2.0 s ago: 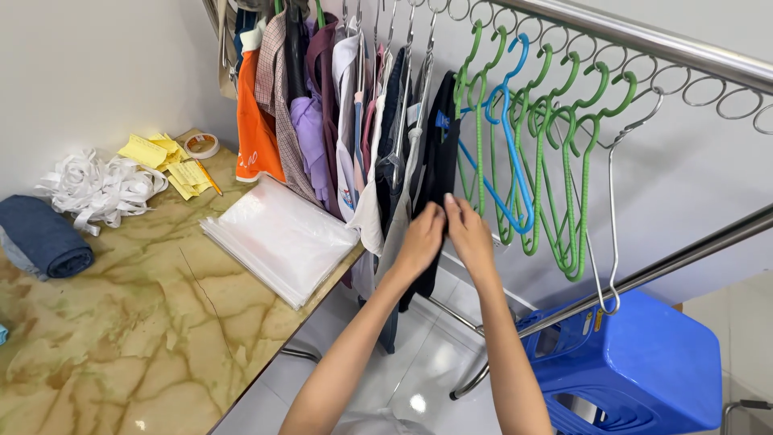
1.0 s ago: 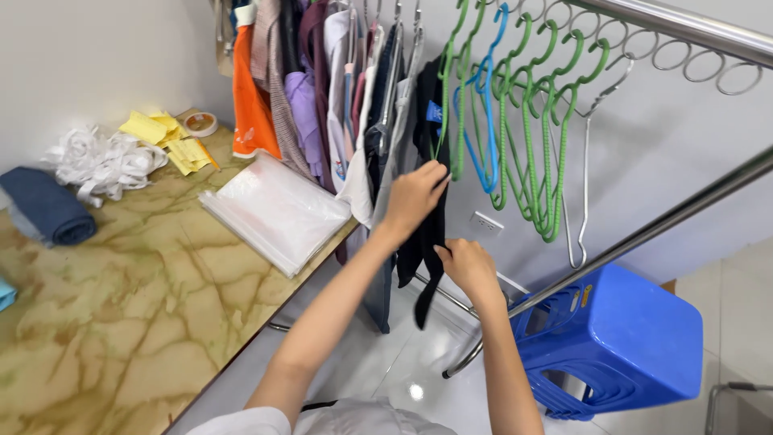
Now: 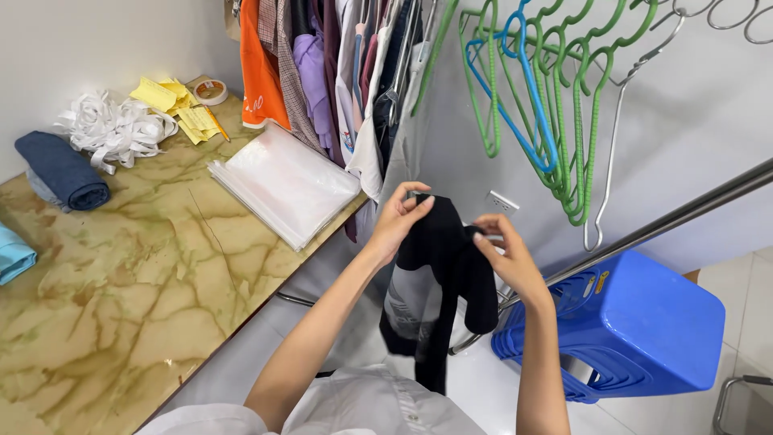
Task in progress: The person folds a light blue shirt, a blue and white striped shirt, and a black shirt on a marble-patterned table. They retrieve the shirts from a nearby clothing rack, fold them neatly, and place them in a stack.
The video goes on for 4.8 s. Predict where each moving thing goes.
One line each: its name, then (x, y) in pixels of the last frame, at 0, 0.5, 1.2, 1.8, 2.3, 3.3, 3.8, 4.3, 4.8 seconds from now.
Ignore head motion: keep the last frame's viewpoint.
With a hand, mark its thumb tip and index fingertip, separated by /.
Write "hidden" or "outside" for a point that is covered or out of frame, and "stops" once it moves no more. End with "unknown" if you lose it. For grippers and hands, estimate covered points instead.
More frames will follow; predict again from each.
black T-shirt with gray print: (437, 275) (421, 278) (361, 288) (358, 293) (371, 283) (370, 280) (419, 308) (408, 302) (368, 287)
left hand: (430, 201)/(426, 191) (421, 222)/(423, 217) (333, 294)/(327, 274) (293, 289)/(293, 269) (302, 262)/(303, 262) (291, 231)/(289, 230) (410, 285)/(403, 251) (371, 302)/(366, 289) (287, 257)/(288, 241)
right hand: (476, 237)/(476, 220) (436, 235)/(440, 224) (370, 217)/(364, 212) (457, 204)/(457, 202) (452, 232)/(451, 236) (463, 217)/(462, 213) (407, 264)/(399, 256) (461, 239)/(460, 233) (445, 224)/(442, 220)

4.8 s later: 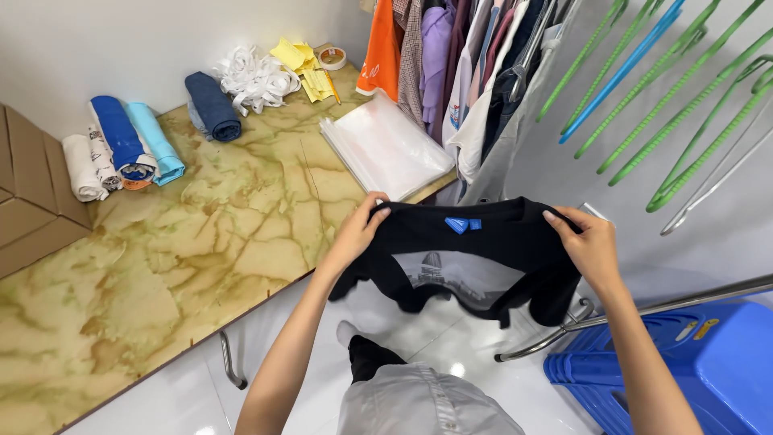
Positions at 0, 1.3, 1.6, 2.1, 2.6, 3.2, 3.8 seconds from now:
black T-shirt with gray print: (457, 256) (464, 259) (462, 261) (459, 257) (472, 274) (473, 273) (488, 263)
left hand: (387, 211)/(390, 198) (397, 235)/(376, 218) (379, 219)/(378, 219) (435, 204)/(430, 211) (475, 241)/(473, 228) (461, 220)/(498, 237) (480, 213)/(475, 208)
right hand: (549, 215)/(546, 209) (568, 200)/(563, 192) (541, 227)/(539, 228) (515, 208)/(503, 218) (483, 229)/(467, 237) (476, 238)/(478, 236) (528, 231)/(514, 204)

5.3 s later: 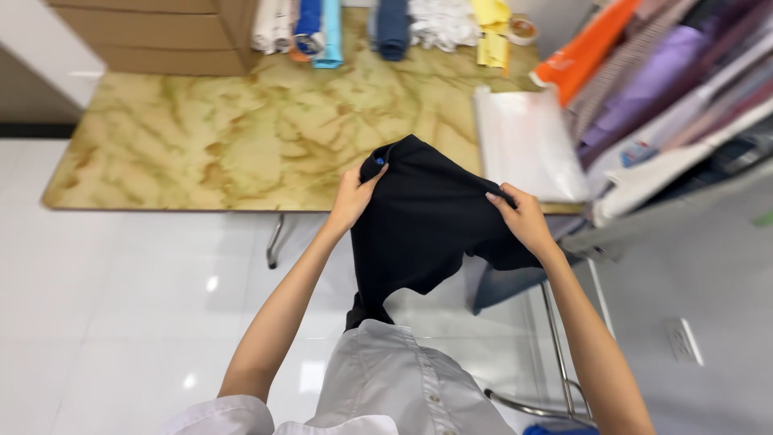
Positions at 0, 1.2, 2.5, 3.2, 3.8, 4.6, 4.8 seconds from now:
black T-shirt with gray print: (429, 220) (369, 142) (358, 142) (362, 150) (368, 157) (362, 170) (363, 176)
left hand: (386, 164)/(387, 170) (328, 77)/(315, 78) (343, 131)/(347, 118) (370, 136)/(361, 127) (335, 87)/(323, 97) (331, 130)/(317, 136) (324, 136)/(316, 135)
right hand: (489, 194)/(496, 207) (401, 80)/(408, 81) (381, 124)/(386, 122) (390, 112)/(404, 103) (397, 116)/(406, 114) (399, 115)/(408, 128) (403, 117)/(408, 128)

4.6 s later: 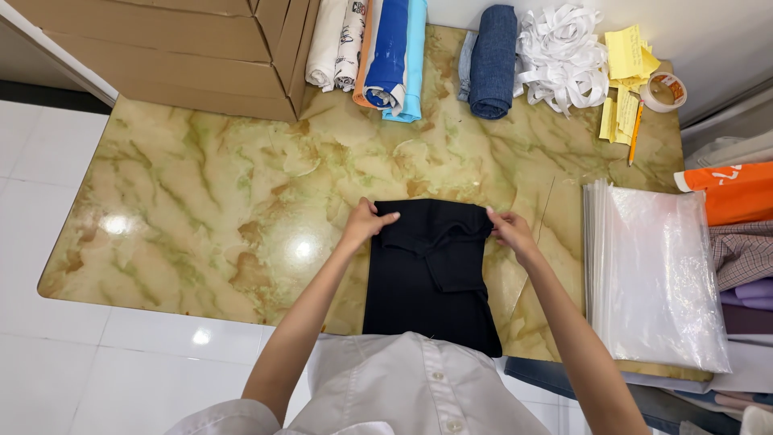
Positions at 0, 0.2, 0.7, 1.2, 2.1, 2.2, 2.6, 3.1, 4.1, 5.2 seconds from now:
black T-shirt with gray print: (429, 273) (428, 275) (430, 276) (433, 265) (436, 260) (433, 261) (431, 266) (435, 269) (436, 272) (436, 257)
left hand: (397, 218)/(376, 215) (384, 214)/(375, 209) (389, 209)/(387, 186) (395, 226)/(405, 196) (402, 199)/(403, 191) (408, 208)/(402, 195) (389, 215)/(393, 186) (391, 215)/(406, 197) (403, 225)/(401, 221) (396, 204)/(406, 178)
right hand: (487, 208)/(492, 218) (491, 209)/(492, 217) (491, 222)/(492, 200) (475, 222)/(469, 200) (478, 215)/(476, 196) (470, 215)/(473, 201) (469, 222)/(465, 196) (478, 233)/(475, 212) (469, 242)/(478, 225) (468, 220)/(470, 193)

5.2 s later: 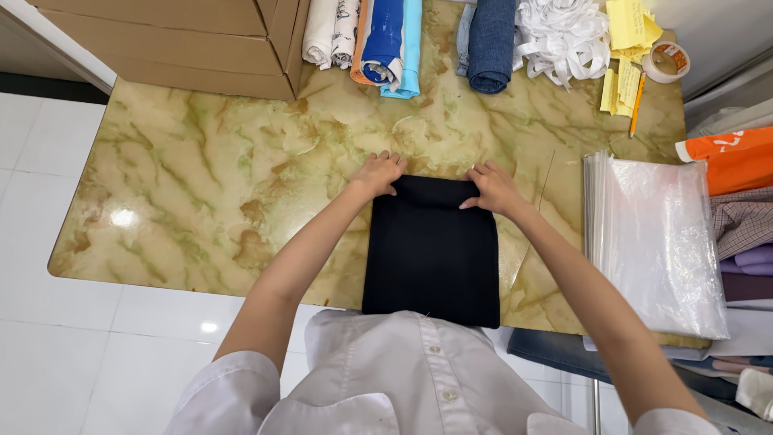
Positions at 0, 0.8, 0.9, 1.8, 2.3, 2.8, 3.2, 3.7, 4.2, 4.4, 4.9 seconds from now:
black T-shirt with gray print: (432, 247) (434, 250) (435, 249) (433, 251) (435, 254) (436, 258) (439, 262) (436, 263) (437, 266) (438, 265) (437, 249)
left hand: (392, 194)/(401, 167) (389, 188)/(389, 186) (393, 192)/(391, 186) (390, 207)/(390, 184) (391, 214)/(391, 191) (389, 224)/(404, 208) (388, 218)/(408, 197) (416, 238)/(407, 199) (423, 240)/(425, 208) (425, 234)/(425, 206) (422, 187)/(430, 169)
right hand: (464, 208)/(467, 180) (475, 205)/(470, 183) (476, 206)/(471, 187) (469, 215)/(470, 195) (471, 217)/(467, 189) (469, 225)/(463, 198) (470, 229)/(468, 201) (468, 233)/(467, 212) (457, 244)/(460, 213) (440, 239)/(442, 208) (447, 201)/(448, 173)

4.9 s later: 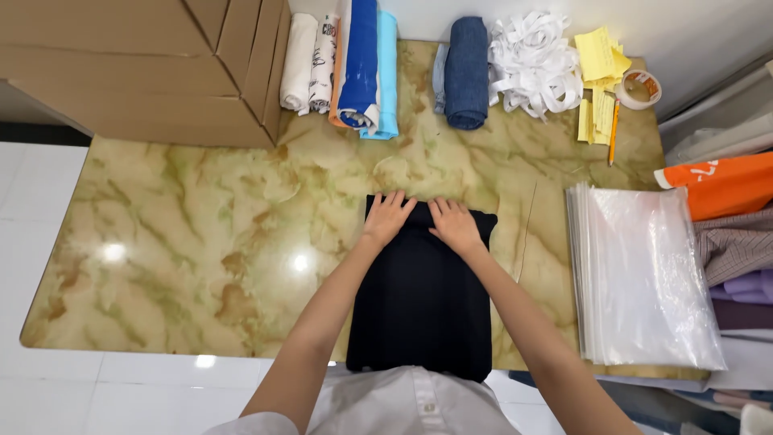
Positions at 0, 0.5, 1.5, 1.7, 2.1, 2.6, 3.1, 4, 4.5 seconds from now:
black T-shirt with gray print: (424, 280) (429, 277) (438, 285) (439, 278) (439, 278) (437, 282) (439, 287) (431, 280) (435, 279)
left hand: (405, 218)/(412, 200) (426, 203)/(419, 188) (429, 220)/(435, 201) (440, 226)/(435, 197) (436, 226)/(438, 200) (428, 241)/(433, 210) (427, 239)/(435, 221) (416, 240)/(433, 213) (416, 229)/(433, 217)
right hand: (431, 231)/(431, 203) (434, 221)/(430, 189) (440, 227)/(440, 200) (447, 223)/(440, 198) (450, 237)/(449, 202) (468, 241)/(461, 216) (456, 249)/(450, 222) (452, 250)/(446, 224) (453, 264)/(451, 220)

